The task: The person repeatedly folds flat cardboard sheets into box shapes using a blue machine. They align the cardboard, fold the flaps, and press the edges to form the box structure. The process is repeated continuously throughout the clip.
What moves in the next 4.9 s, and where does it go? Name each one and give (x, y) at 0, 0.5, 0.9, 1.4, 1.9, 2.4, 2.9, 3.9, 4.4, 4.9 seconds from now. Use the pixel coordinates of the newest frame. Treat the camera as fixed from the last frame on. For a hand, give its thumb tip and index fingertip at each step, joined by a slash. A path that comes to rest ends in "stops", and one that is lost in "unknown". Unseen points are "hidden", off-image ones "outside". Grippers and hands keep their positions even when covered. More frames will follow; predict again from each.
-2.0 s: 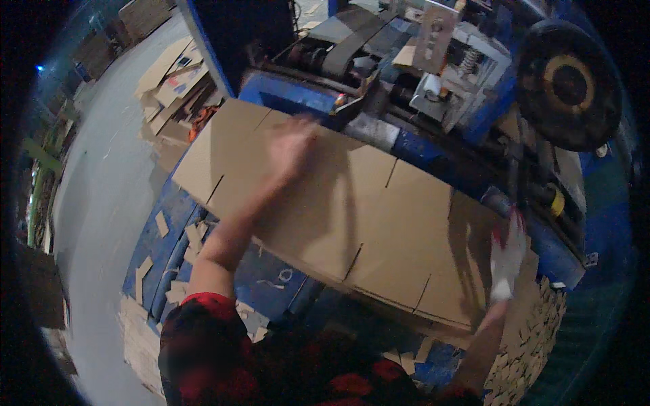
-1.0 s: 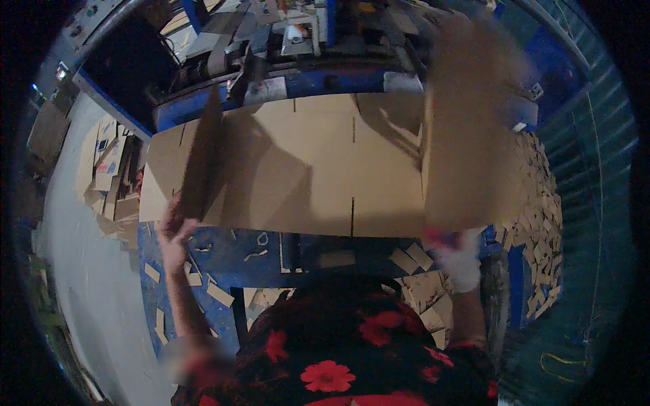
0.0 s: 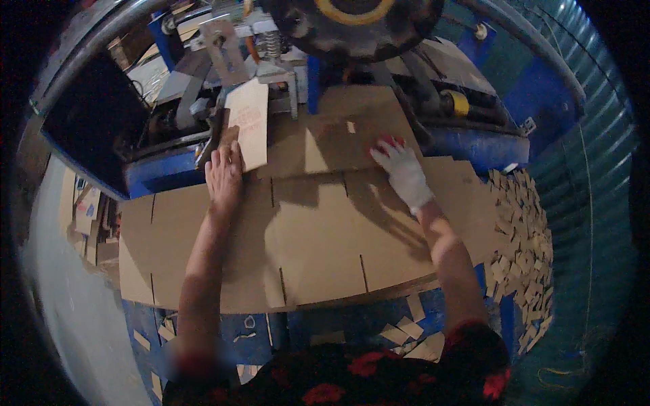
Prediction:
slotted brown cardboard sheet: (310, 235) (318, 229) (331, 268) (320, 265) (312, 268) (332, 283) (307, 267) (342, 77) hidden hidden
slotted brown cardboard sheet: hidden hidden hidden (310, 172) (310, 172) (310, 172) (310, 172) (310, 172) (316, 263) (319, 258)
left hand: (233, 161)/(231, 141) (140, 233)/(125, 228) (140, 283)/(123, 277) (149, 292)/(139, 298) (136, 300)/(139, 282) (149, 311)/(149, 297) (204, 312)/(193, 291) (234, 173)/(229, 153) (169, 306)/(159, 301) (198, 310)/(180, 290)
right hand: (392, 166)/(372, 149) (426, 219)/(445, 190) (486, 289)/(508, 289) (489, 279)/(494, 273) (485, 273)/(492, 268) (525, 291)/(517, 272) (408, 310)/(401, 291) (395, 137)/(395, 118) (491, 278)/(520, 278) (431, 307)/(438, 289)

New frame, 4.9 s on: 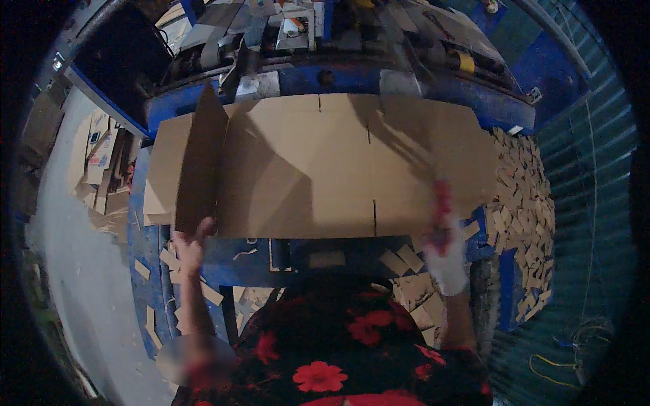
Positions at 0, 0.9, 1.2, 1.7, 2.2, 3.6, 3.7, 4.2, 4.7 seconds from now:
slotted brown cardboard sheet: (325, 173) (327, 79) (340, 42) hidden hidden hidden hidden hidden hidden
slotted brown cardboard sheet: (452, 152) (452, 152) (452, 152) (281, 175) (334, 176) (331, 105) (334, 105) (332, 61) hidden
slotted brown cardboard sheet: hidden hidden hidden hidden (329, 107) (329, 107) (329, 107) (329, 107) (263, 131)
left hand: (203, 218)/(189, 197) (256, 96)/(264, 73) (273, 70)/(270, 51) (172, 214)/(152, 212) (150, 214)/(140, 202) (242, 135)/(245, 111) (241, 138)/(249, 116) (257, 78)/(261, 59) (161, 200)/(147, 200)
right hand: (432, 229)/(439, 209) (384, 106)/(368, 93) (380, 67)/(372, 52) (470, 206)/(489, 186) (509, 221)/(521, 212) (394, 164)/(381, 150) (394, 161)/(380, 145) (388, 89)/(375, 67) (450, 187)/(465, 162)

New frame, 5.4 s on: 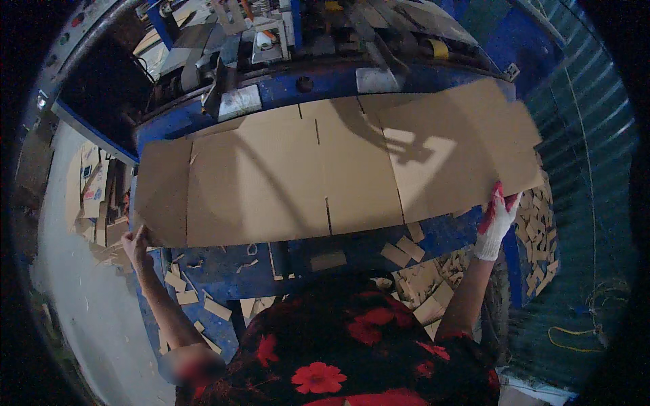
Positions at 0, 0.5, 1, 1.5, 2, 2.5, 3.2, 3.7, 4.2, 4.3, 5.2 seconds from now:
slotted brown cardboard sheet: (320, 173) (274, 188) (307, 95) (308, 47) hidden hidden hidden hidden hidden hidden hidden
slotted brown cardboard sheet: hidden (313, 193) (313, 193) (313, 193) (310, 171) (315, 170) (291, 190) (311, 116) (279, 45) (239, 40) hidden
slotted brown cardboard sheet: hidden hidden hidden hidden hidden hidden (281, 175) (281, 175) (281, 175) (281, 175) (340, 179)
left hand: (140, 225)/(134, 227) (211, 230)/(202, 207) (234, 160)/(232, 129) (235, 86)/(235, 68) (161, 217)/(146, 214) (156, 240)/(140, 243) (164, 240)/(153, 230) (240, 158)/(244, 130) (253, 75)/(250, 70) (257, 100)/(252, 83) (160, 235)/(149, 240)
right hand: (494, 190)/(511, 178) (381, 224)/(358, 206) (391, 143)/(370, 129) (364, 71)/(349, 57) (455, 148)/(480, 130) (474, 184)/(487, 179) (364, 223)/(344, 208) (374, 142)/(358, 132) (357, 63)/(344, 50) (362, 75)/(353, 55) (493, 168)/(514, 171)

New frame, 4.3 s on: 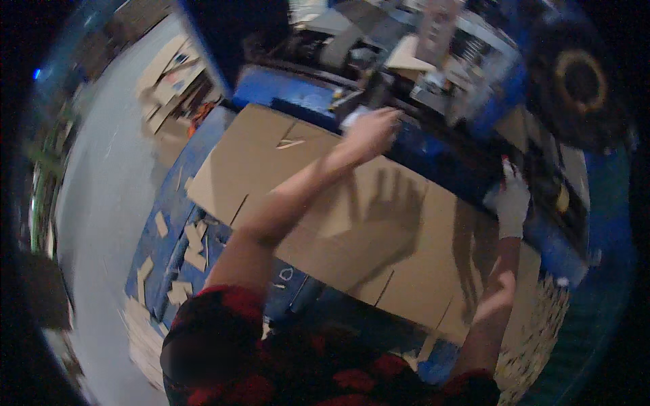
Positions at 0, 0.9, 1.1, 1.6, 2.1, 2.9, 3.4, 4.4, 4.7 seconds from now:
slotted brown cardboard sheet: (361, 223) (406, 262) (401, 255) (407, 291) (394, 247) (424, 203) (447, 122) hidden hidden
slotted brown cardboard sheet: hidden hidden hidden hidden (371, 248) (371, 248) (371, 248) (352, 209) (364, 229)
left hand: (389, 134)/(396, 114) (208, 180)/(195, 175) (204, 178)/(193, 171) (230, 209)/(228, 192) (311, 268)/(334, 251) (338, 209)/(354, 184) (393, 111)/(392, 104) (221, 185)/(204, 175) (208, 191)/(202, 186)
right hand: (494, 186)/(502, 161) (519, 335)/(529, 347) (507, 342)/(503, 347) (552, 391)/(583, 369) (424, 329)/(425, 304) (460, 281)/(455, 264) (493, 181)/(487, 160) (486, 232)/(514, 216) (495, 317)/(520, 330)

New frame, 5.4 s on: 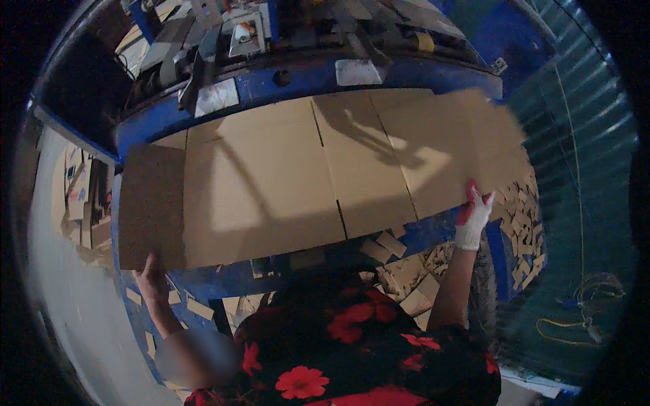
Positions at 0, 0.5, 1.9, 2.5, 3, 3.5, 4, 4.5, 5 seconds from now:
slotted brown cardboard sheet: (315, 178) (303, 169) hidden hidden hidden hidden hidden hidden hidden
slotted brown cardboard sheet: hidden (431, 140) (270, 180) (317, 175) (298, 174) (284, 94) (267, 34) hidden hidden
slotted brown cardboard sheet: hidden hidden hidden hidden (293, 185) (293, 185) (293, 185) (300, 180) (298, 171)
left hand: (154, 258)/(149, 246) (215, 228)/(203, 199) (171, 237)/(155, 238) (167, 222)/(155, 220) (230, 221)/(217, 192) (214, 145)/(211, 116) (229, 81)/(226, 63) (145, 240)/(130, 241) (137, 236)/(124, 242)
right hand: (469, 185)/(484, 176) (362, 213)/(342, 200) (427, 188)/(442, 162) (472, 195)/(478, 186) (389, 214)/(367, 195) (338, 131)/(323, 116) (339, 55)/(324, 40) (432, 187)/(463, 169) (475, 178)/(492, 173)

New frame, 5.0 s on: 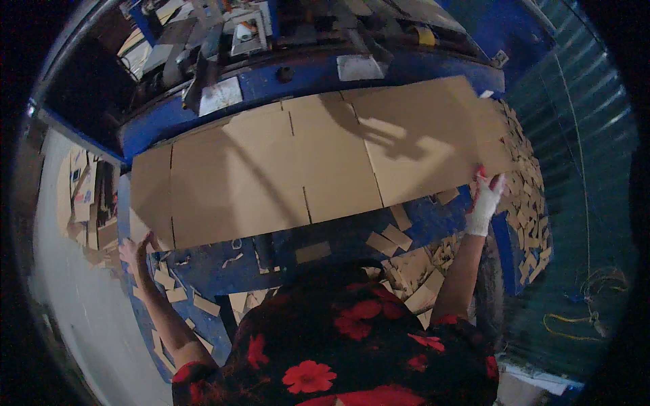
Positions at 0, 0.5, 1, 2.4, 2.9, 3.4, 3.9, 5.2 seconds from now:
slotted brown cardboard sheet: (303, 167) (269, 172) (294, 125) hidden hidden hidden hidden hidden
slotted brown cardboard sheet: hidden (402, 131) (402, 131) (306, 168) (300, 163) (275, 174) (291, 101) hidden
left hand: (143, 235)/(130, 242) (177, 235)/(170, 222) (216, 170)/(206, 143) (149, 236)/(132, 246) (127, 233)/(124, 225) (200, 241)/(192, 211) (214, 151)/(215, 125) unknown
right hand: (479, 170)/(496, 165) (344, 213)/(324, 192) (376, 146)/(356, 135) (462, 180)/(480, 177) (467, 153)/(473, 140) (358, 214)/(336, 194) (367, 131)/(346, 117) (473, 176)/(480, 177)

